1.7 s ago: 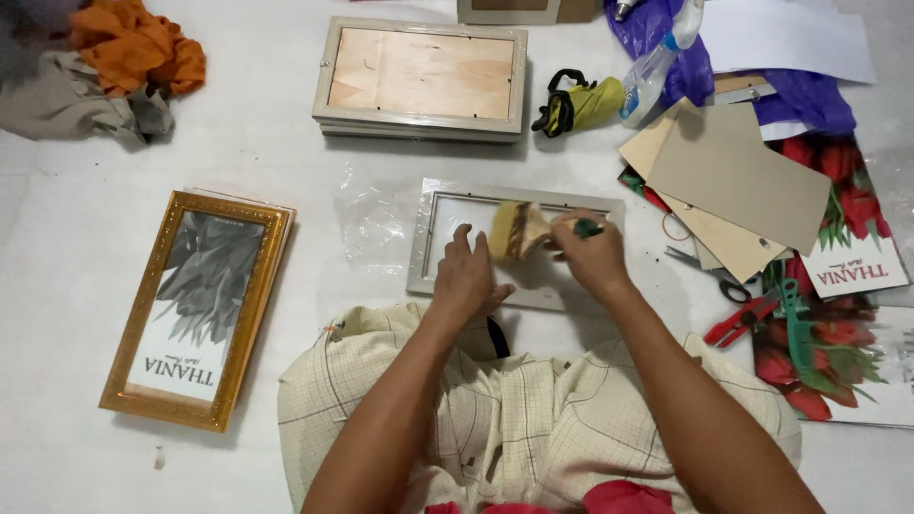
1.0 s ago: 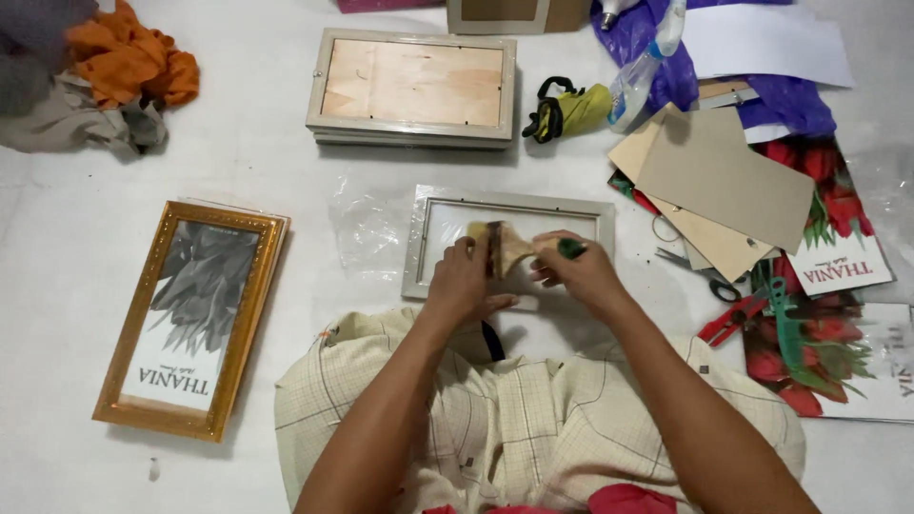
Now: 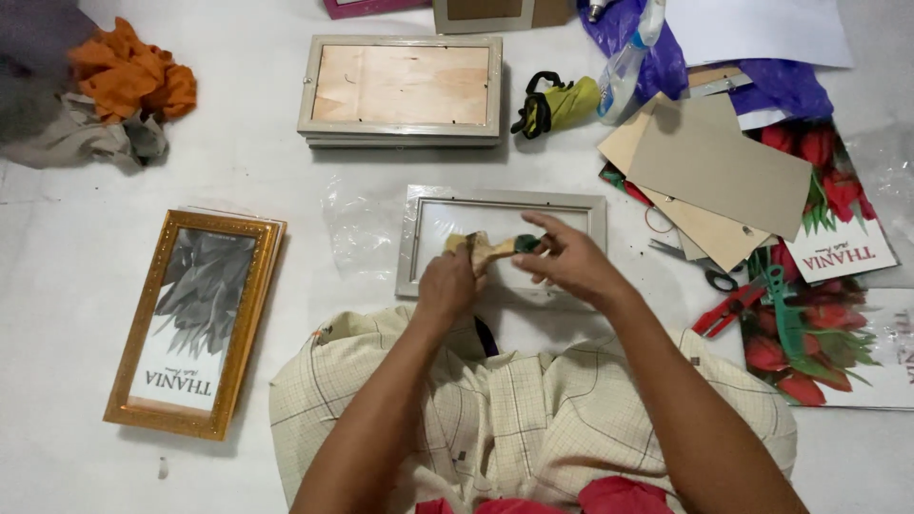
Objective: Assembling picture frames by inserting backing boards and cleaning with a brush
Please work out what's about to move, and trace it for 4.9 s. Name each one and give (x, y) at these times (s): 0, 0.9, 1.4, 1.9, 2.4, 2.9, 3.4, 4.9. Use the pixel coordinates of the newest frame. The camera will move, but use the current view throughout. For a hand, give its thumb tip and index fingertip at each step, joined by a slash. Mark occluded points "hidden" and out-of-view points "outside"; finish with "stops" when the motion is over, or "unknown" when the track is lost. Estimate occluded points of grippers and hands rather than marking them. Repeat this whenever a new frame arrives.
wide paintbrush with green-tipped handle: (488, 250) (540, 259) (598, 248) (603, 210) (554, 240) (506, 284) (525, 237) (479, 266)
left hand: (485, 274)/(462, 255) (468, 263)/(465, 267) (469, 264)/(466, 267) (482, 261)/(453, 225) (471, 253)/(441, 230) (468, 256)/(438, 229) (466, 263)/(440, 221) (459, 262)/(465, 262)
right hand: (521, 260)/(528, 215) (564, 237)/(559, 234) (612, 220)/(621, 236) (608, 225)/(600, 214) (564, 253)/(557, 237) (530, 299)/(517, 286) (534, 278)/(523, 260) (501, 295)/(495, 251)

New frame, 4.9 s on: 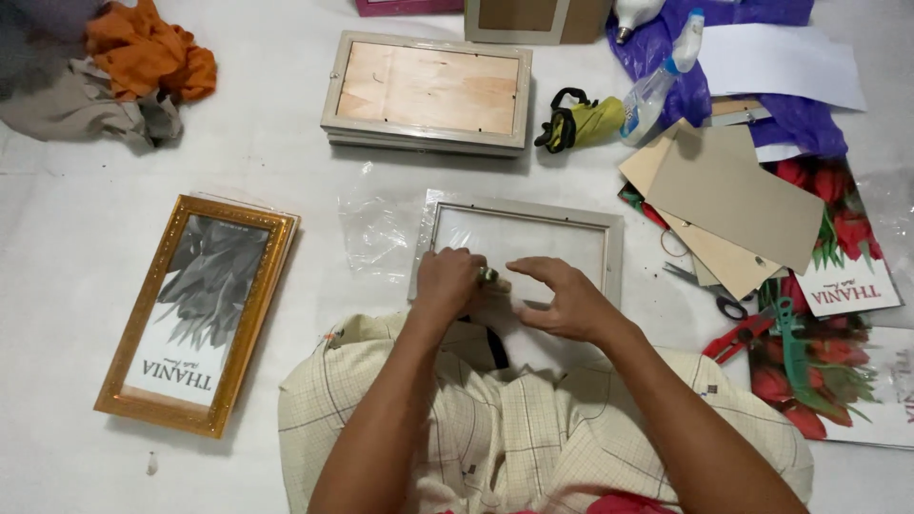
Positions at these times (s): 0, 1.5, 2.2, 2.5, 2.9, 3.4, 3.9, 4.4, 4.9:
wide paintbrush with green-tipped handle: (488, 278) (531, 247) (558, 266) (607, 216) (615, 215) (621, 218) (614, 250) (614, 256) (569, 270)
left hand: (468, 274)/(474, 274) (498, 311)/(477, 257) (501, 301)/(476, 247) (502, 304)/(477, 252) (504, 304)/(478, 253) (505, 303)/(480, 252) (505, 304)/(480, 255) (506, 303)/(479, 252) (513, 309)/(485, 253)
right hand: (515, 311)/(509, 266) (533, 259)/(540, 260) (564, 272)/(570, 267) (598, 236)/(611, 235) (613, 238)/(629, 238) (616, 236)/(631, 231) (610, 254)/(625, 271) (595, 270)/(606, 259) (555, 268)/(561, 265)

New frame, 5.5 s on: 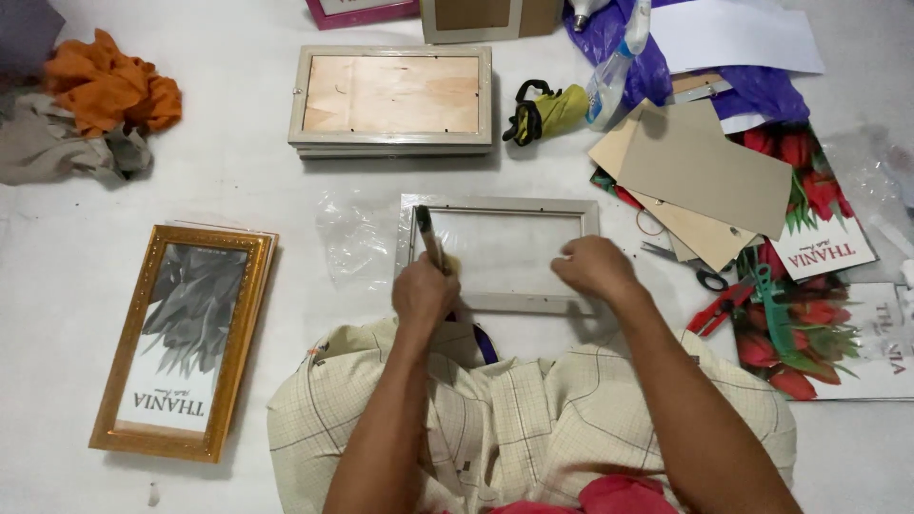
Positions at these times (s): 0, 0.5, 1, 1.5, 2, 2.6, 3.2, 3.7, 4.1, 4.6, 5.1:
wide paintbrush with green-tipped handle: (433, 243) (437, 231) (476, 272) (525, 270) (530, 277) (581, 228) (559, 262) (570, 236) (509, 262) (552, 233) (543, 248)
left hand: (450, 277)/(441, 273) (433, 245)/(423, 228) (457, 289)/(458, 282) (506, 292)/(503, 281) (390, 268)/(357, 242) (432, 242)/(401, 211) (431, 245)/(399, 215) (416, 244)/(390, 208) (491, 300)/(475, 236) (435, 291)/(436, 283) (443, 294)/(447, 285)
right hand: (560, 269)/(566, 254) (575, 278)/(569, 271) (567, 263)/(561, 242) (524, 298)/(518, 253) (524, 273)/(522, 263) (574, 232)/(581, 226) (571, 244)/(574, 243) (575, 238)/(575, 229) (515, 263)/(518, 250) (564, 227)/(563, 221) (561, 237)/(559, 243)

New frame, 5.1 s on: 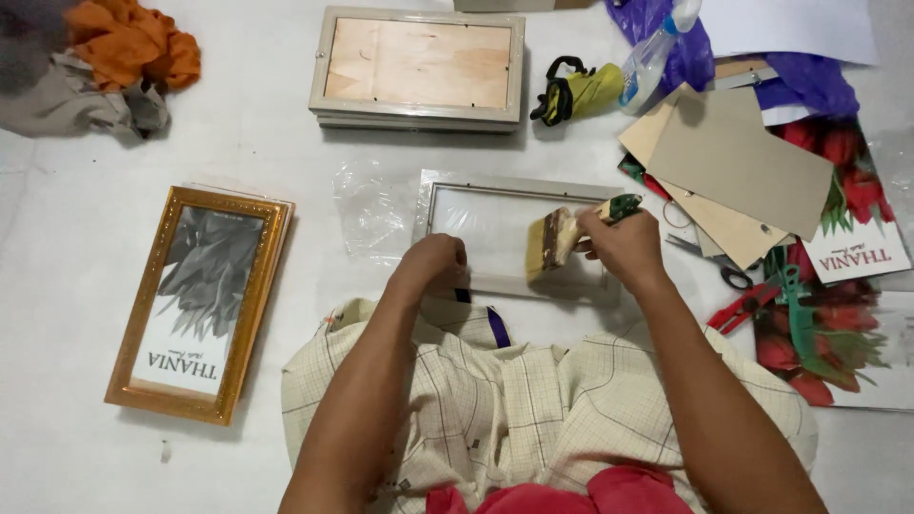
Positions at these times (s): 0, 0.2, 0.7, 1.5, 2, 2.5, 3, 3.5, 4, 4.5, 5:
wide paintbrush with green-tipped handle: (568, 233) (590, 214) (565, 212) (476, 244) (535, 210) (653, 179) (669, 217) (668, 240) (686, 248) stops
left hand: (460, 273)/(464, 265) (455, 254)/(461, 238) (478, 257)/(456, 214) (403, 186)/(355, 168) (412, 196)/(364, 178) (417, 199)/(369, 178) (424, 203)/(375, 181) (422, 223)/(400, 203) (424, 237)/(415, 225) (424, 235)/(405, 226) (435, 229)/(397, 207)
right hand: (588, 222)/(586, 228) (602, 210)/(597, 204) (582, 207)/(580, 209) (510, 227)/(507, 222) (557, 201)/(557, 195) (680, 199)/(676, 181) (693, 279)/(678, 263) (636, 276)/(642, 260) (603, 256)/(628, 255) (614, 233)/(628, 218) (756, 233)/(764, 242)

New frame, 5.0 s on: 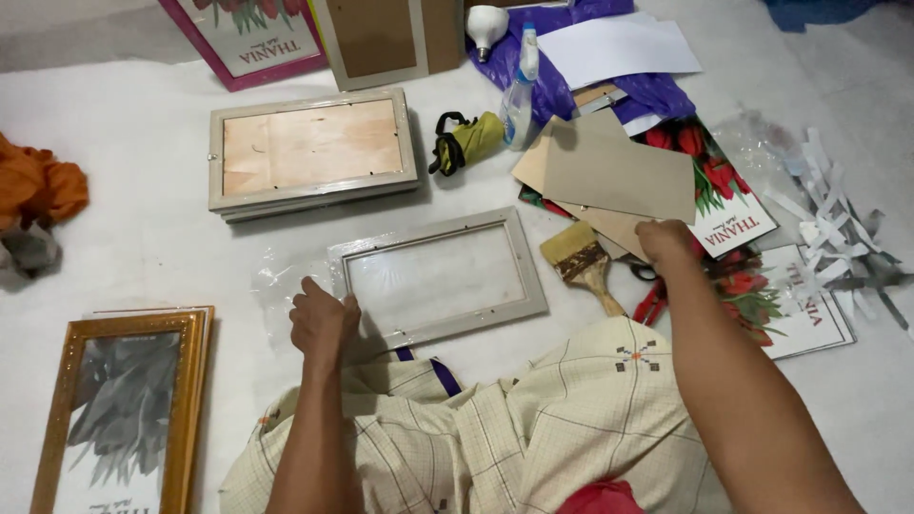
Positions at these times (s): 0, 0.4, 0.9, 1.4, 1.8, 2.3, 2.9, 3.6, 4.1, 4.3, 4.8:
stack of beige backing boards: (608, 177) (605, 176) (605, 173) (616, 168) (647, 165) (656, 168) (651, 172) (663, 167) (661, 169) (676, 163) (676, 163)
left hand: (349, 298)/(306, 285) (350, 295)/(304, 283) (354, 295)/(307, 283) (355, 293)/(307, 283) (356, 294)/(309, 284) (355, 295)/(309, 285) (358, 295)/(314, 280) (365, 289)/(319, 276) (373, 284)/(329, 263) (376, 281)/(331, 260) (370, 280)/(319, 259)
right hand: (639, 231)/(649, 236) (650, 229)/(658, 237) (644, 235)/(653, 245) (674, 224)/(665, 229) (702, 232)/(689, 225) (713, 225)/(690, 226) (642, 226)/(638, 239) (652, 220)/(652, 233) (642, 206)/(656, 216) (616, 161)/(620, 160) (584, 107)/(589, 89)

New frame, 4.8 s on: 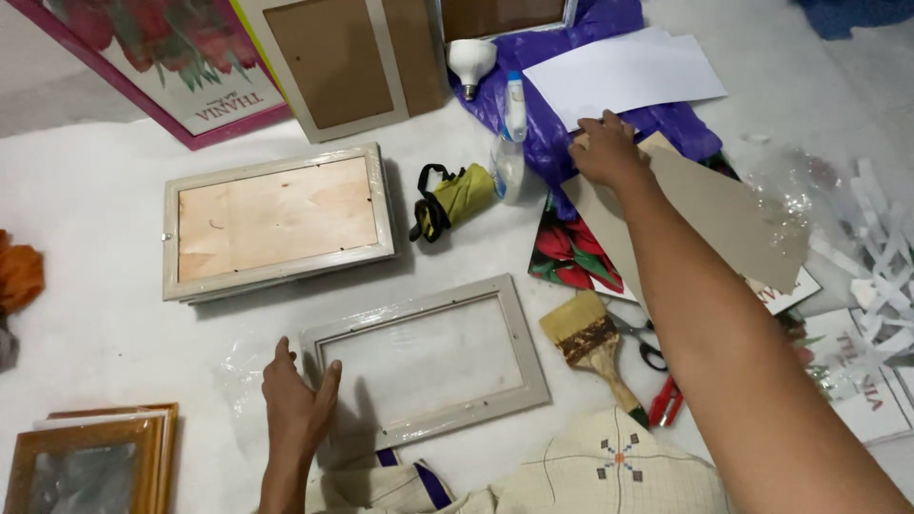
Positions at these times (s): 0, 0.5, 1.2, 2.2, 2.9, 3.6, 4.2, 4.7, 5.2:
grey picture frame with clear pane: (423, 366) (420, 353) (417, 348) stops
stack of beige backing boards: (700, 221) (700, 221) (700, 221) (700, 221) (684, 217) (668, 227) (670, 228) (675, 222) (689, 201)
red tulip print sheets: (574, 254) (574, 254) (574, 254) (574, 254) (617, 217) (575, 237) (574, 247) (574, 240) (621, 198)
red tulip print sheets: (843, 383) (843, 383) (788, 383) (797, 397) (797, 397) (797, 397) (797, 397) (805, 369) (742, 298)
right hand: (577, 148)/(583, 124) (566, 238)/(581, 199) (679, 415)/(714, 394) (660, 316)/(687, 282) (727, 283)/(725, 280) (715, 293)/(718, 268) (677, 311)/(684, 297) (688, 308)/(695, 296) (744, 275)/(741, 263)

